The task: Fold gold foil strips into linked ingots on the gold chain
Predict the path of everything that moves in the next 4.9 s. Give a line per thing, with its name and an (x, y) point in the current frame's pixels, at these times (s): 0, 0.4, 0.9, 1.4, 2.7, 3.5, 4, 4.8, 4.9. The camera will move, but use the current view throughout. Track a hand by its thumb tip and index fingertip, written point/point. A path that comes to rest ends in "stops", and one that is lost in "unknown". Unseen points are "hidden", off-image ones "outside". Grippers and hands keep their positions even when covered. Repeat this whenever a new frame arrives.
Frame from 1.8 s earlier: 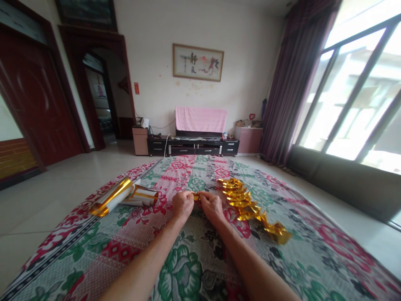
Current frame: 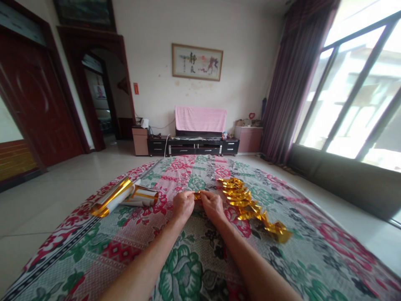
left hand: (191, 195)/(195, 192) (191, 194)/(194, 189) (192, 195)/(196, 192) (192, 194)/(195, 192) (187, 184)/(190, 189) (190, 190)/(192, 184) (190, 191)/(190, 189) stops

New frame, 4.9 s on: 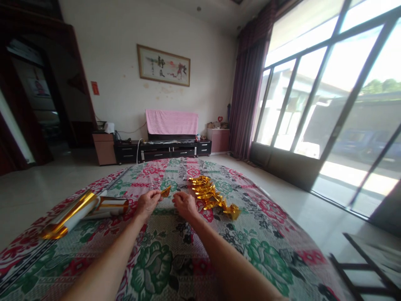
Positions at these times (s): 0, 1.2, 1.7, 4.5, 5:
small folded gold foil ingot: (165, 192) (202, 203) (206, 208) (215, 206) (215, 207)
left hand: (161, 194)/(162, 193) (194, 206)/(197, 206) (198, 209)/(203, 211) (208, 208)/(212, 209) (207, 210)/(211, 211)
right hand: (177, 196)/(172, 197) (217, 200)/(216, 201) (217, 198)/(216, 201) unknown

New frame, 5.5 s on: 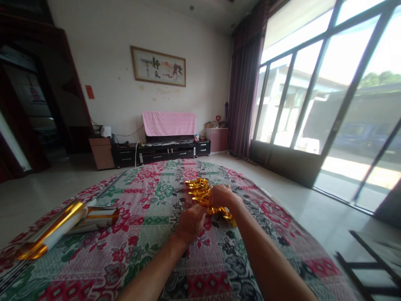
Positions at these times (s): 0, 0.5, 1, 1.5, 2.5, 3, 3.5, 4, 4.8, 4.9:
gold foil sheet with white back: hidden hidden hidden hidden hidden hidden (108, 216) (136, 207) (154, 214) (156, 214)
curled gold and white foil sheet: (100, 217) (100, 217) (100, 217) (100, 217) (100, 217) (100, 217) (102, 218) (130, 209) (151, 215) (152, 215)
left hand: (204, 212)/(207, 212) (204, 214)/(207, 215) (204, 213)/(207, 215) (204, 213)/(208, 210) (129, 204)/(136, 199) (88, 215)/(90, 203) (84, 217)/(89, 206) (100, 209)/(105, 199) (145, 203)/(148, 207) (147, 203)/(150, 208)
right hand: (213, 202)/(213, 201) (214, 201)/(213, 201) (213, 200)/(212, 201) (213, 200)/(212, 201) (150, 219)/(146, 220) (123, 211)/(117, 205) (118, 207)/(115, 208) (152, 196)/(150, 195) (162, 201)/(162, 198) (163, 200)/(163, 198)

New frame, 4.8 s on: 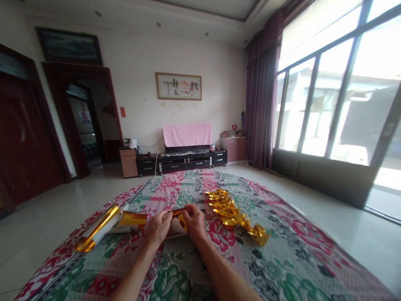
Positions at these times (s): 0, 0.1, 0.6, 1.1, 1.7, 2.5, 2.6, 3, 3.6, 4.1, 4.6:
gold foil sheet with white back: (177, 223) (179, 223) (181, 221) (180, 222) (182, 212) (181, 215) stops
curled gold and white foil sheet: (175, 224) (176, 224) (176, 221) (175, 217) (164, 210) (133, 215) (132, 216) (134, 220) (137, 223) (138, 221) (130, 222)
left hand: (170, 212)/(171, 216) (172, 212)/(173, 217) (175, 215)/(175, 218) (171, 213)/(172, 215) (155, 206)/(156, 207) (120, 212)/(123, 207) (120, 212)/(125, 210) (121, 215)/(127, 205) (129, 213)/(135, 210) (129, 204)/(132, 202) (171, 213)/(169, 209)

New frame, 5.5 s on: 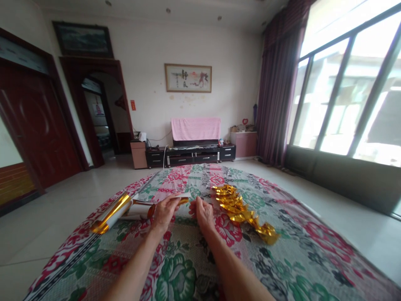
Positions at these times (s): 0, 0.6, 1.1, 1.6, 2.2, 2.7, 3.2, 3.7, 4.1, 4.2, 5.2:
gold foil sheet with white back: (182, 200) (194, 209) (195, 207) (192, 205) (190, 207) (195, 205) stops
left hand: (179, 198)/(180, 196) (190, 216)/(198, 211) (192, 220)/(201, 214) (193, 215)/(197, 212) (188, 210)/(188, 209) (195, 201)/(194, 199) (197, 199)/(197, 197) (196, 200)/(196, 198) (195, 199)/(195, 198) (195, 199)/(195, 198) (194, 198)/(192, 194)
right hand: (198, 196)/(192, 203) (201, 196)/(193, 200) (198, 201)/(194, 201) (198, 199)/(195, 195) (195, 201)/(192, 197) (200, 197)/(197, 194) (197, 199)/(198, 192) (197, 202)/(196, 195) stops

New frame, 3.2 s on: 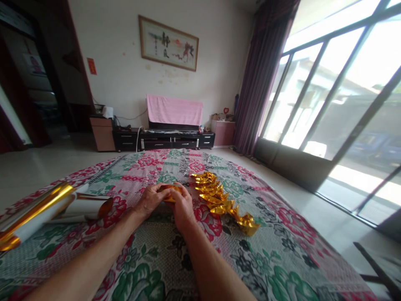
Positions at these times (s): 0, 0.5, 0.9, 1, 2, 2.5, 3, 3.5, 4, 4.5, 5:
left hand: (172, 190)/(173, 186) (170, 190)/(171, 188) (169, 189)/(170, 188) (169, 189)/(170, 188) (168, 189)/(166, 184) (166, 187)/(166, 186) (166, 187)/(164, 188) (167, 188)/(169, 188) stops
right hand: (172, 190)/(175, 181) (172, 193)/(171, 184) (171, 193)/(171, 185) (171, 193)/(171, 184) (171, 191)/(170, 185) (173, 191)/(171, 185) (174, 188)/(171, 187) (177, 187)/(174, 186) (180, 187)/(175, 185) stops

